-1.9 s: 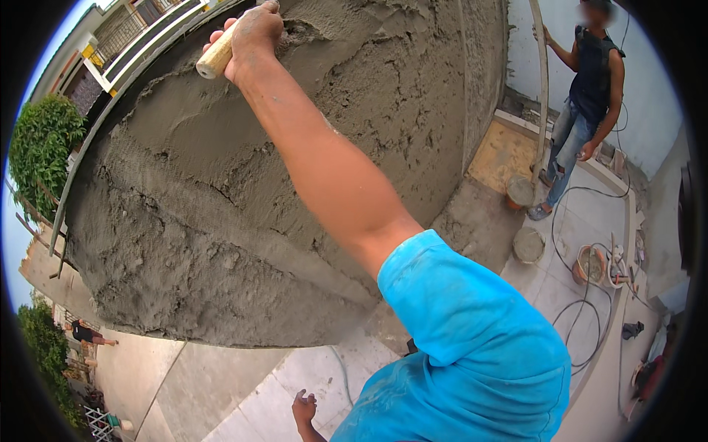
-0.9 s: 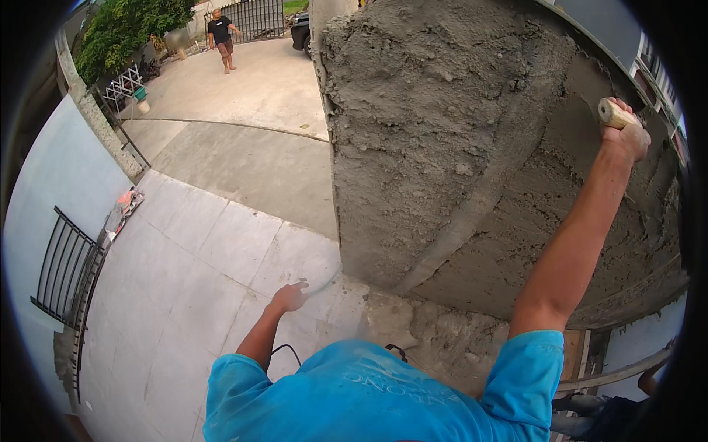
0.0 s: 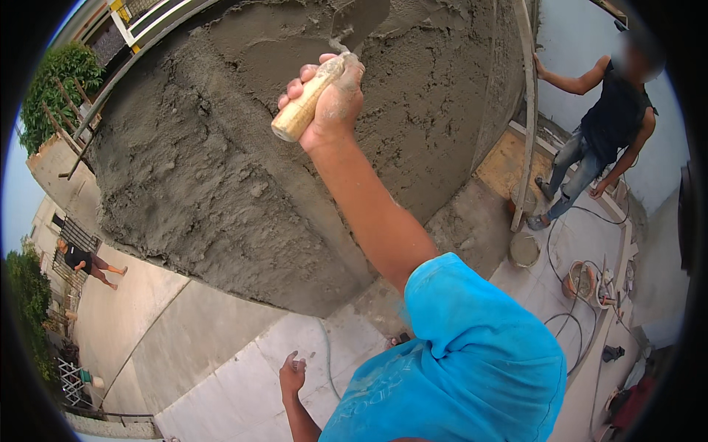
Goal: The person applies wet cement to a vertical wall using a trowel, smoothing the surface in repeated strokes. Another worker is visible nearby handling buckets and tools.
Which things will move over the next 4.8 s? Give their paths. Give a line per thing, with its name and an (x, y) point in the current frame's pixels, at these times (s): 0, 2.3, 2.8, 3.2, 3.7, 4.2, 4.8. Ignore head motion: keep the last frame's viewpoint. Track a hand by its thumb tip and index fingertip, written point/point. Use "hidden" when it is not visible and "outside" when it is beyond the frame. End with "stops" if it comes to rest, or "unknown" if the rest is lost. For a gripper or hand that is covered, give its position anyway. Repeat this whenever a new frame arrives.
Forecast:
wooden-handled metal trowel: (337, 50) (441, 267) (445, 286) (439, 277) (459, 148) (503, 27) (475, 87)
right hand: (344, 59)/(326, 62) (442, 276)/(443, 278) (443, 292)/(444, 296) (437, 282)/(438, 283) (455, 159)/(451, 160) (478, 25)/(490, 28) (476, 99)/(470, 99)

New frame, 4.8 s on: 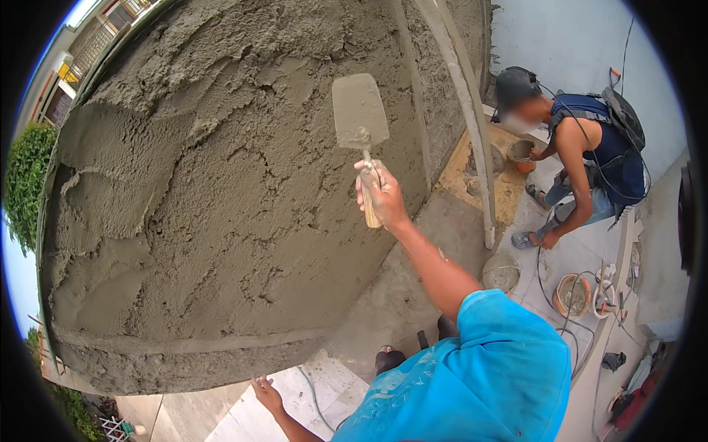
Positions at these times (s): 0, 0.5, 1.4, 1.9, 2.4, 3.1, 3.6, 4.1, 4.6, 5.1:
wooden-handled metal trowel: (365, 146) (345, 103) (285, 179) (255, 83) (222, 44) hidden hidden (376, 190) (400, 266) (404, 278)
left hand: (265, 376)/(257, 371) (357, 397)/(352, 394) (354, 424)/(354, 422) (352, 423)/(348, 420) (369, 430)/(370, 427) (370, 416)/(372, 415) (395, 423)/(394, 421) (386, 418)/(385, 417) (387, 426)/(387, 426) (382, 429)/(388, 434)
right hand: (365, 172)/(361, 167) (347, 116)/(341, 124) (306, 190)/(308, 177) (269, 112)/(274, 96) (250, 36)/(240, 24) outside outside (379, 202)/(377, 190) (424, 275)/(418, 264) (425, 286)/(419, 273)

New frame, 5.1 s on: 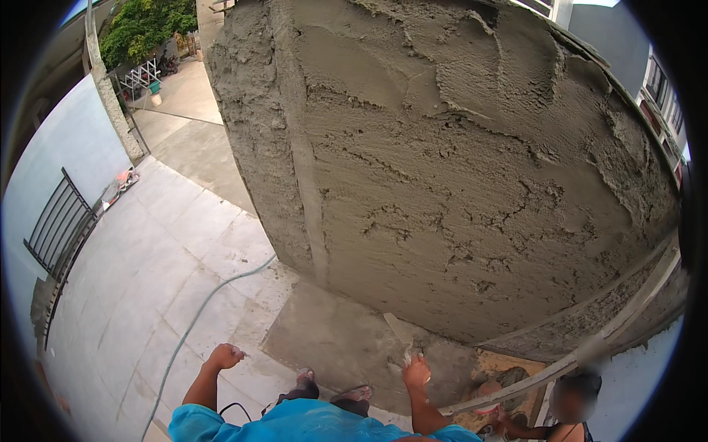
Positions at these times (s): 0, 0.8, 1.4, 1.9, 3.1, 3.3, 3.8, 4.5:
wooden-handled metal trowel: (406, 345) (362, 383) (356, 364) (336, 387) (359, 372) (372, 357) (376, 254) (501, 115)
left hand: (245, 354)/(238, 360) (290, 406)/(290, 396) (299, 408)/(296, 398) (298, 407)/(296, 398) (294, 411)/(295, 402) (296, 409)/(296, 400) (288, 373)/(285, 368) (267, 353)/(264, 354)
right hand: (402, 366)/(413, 357) (355, 393)/(364, 391) (353, 367)/(353, 370) (340, 393)/(346, 391) (360, 380)/(366, 379) (374, 368)/(381, 366) (400, 272)/(414, 257) (497, 130)/(488, 136)

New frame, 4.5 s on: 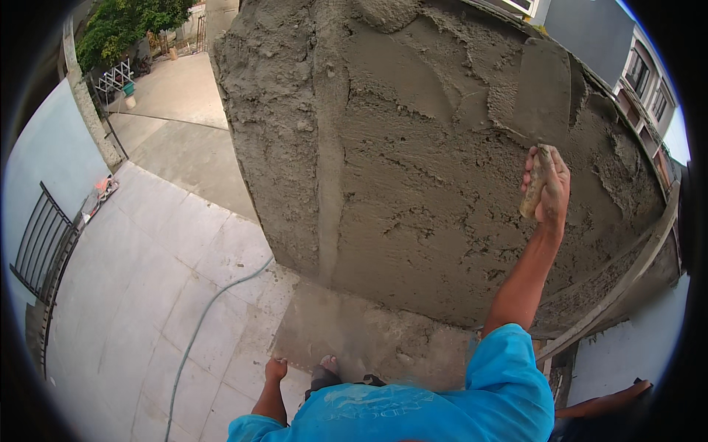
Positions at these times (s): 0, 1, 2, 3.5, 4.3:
wooden-handled metal trowel: (540, 135) (378, 378) (435, 286) (472, 46) (503, 8)
left hand: (288, 359)/(283, 360) (331, 419)/(330, 411) (329, 394)/(322, 394) (305, 352)/(299, 355) (297, 359)/(294, 362)
right hand: (537, 147)/(527, 151) (379, 387)/(385, 384) (454, 299)/(461, 287) (506, 67)/(505, 46) outside

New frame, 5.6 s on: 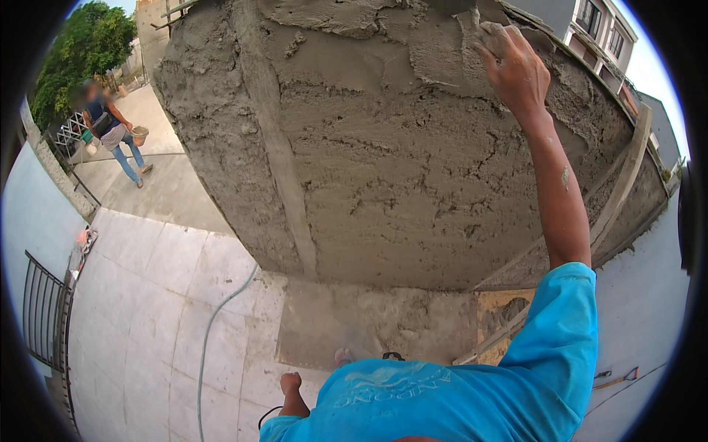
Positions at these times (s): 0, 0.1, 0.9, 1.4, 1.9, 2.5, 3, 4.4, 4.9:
wooden-handled metal trowel: (473, 20) (462, 102) (430, 286) (385, 191) (276, 54) (425, 73) (466, 111) (461, 111) (453, 79)
left hand: (295, 373)/(294, 377) (292, 377)/(291, 382) (327, 353)/(321, 354) (320, 366)/(315, 370) (274, 339)/(272, 343) (272, 331)/(268, 333) (272, 339)/(270, 342) (284, 332)/(281, 336) (284, 323)/(282, 327)
right hand: (477, 52)/(486, 33) (461, 140)/(471, 122) (428, 308)/(433, 294) (375, 220)/(384, 209) (262, 80)/(280, 74) (413, 98)/(418, 98) (462, 126)/(450, 131) (460, 127)/(444, 130) (449, 107)/(459, 104)

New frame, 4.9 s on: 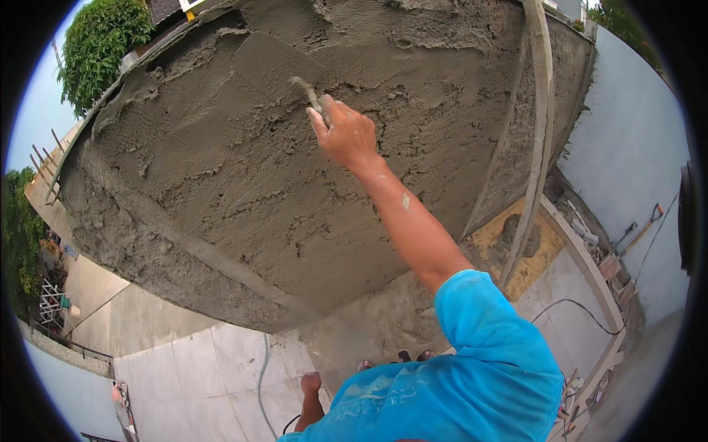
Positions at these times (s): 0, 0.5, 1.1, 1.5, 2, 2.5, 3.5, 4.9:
wooden-handled metal trowel: (299, 84) (430, 35) (484, 43) (435, 70) (495, 62) (458, 89) (457, 271) (495, 317)
left hand: (315, 371)/(315, 375) (319, 381)/(320, 388) (322, 381)/(324, 388) (330, 385)/(330, 388) (325, 393)/(327, 396) (327, 390)/(328, 392) (355, 382)/(354, 386) (366, 241)/(369, 239)
right hand: (310, 115)/(322, 103) (438, 58)/(446, 54) (490, 54)/(493, 52) (445, 85)/(440, 86) (498, 72)/(502, 71) (462, 99)/(453, 108) (461, 288)/(465, 278) (486, 339)/(497, 330)

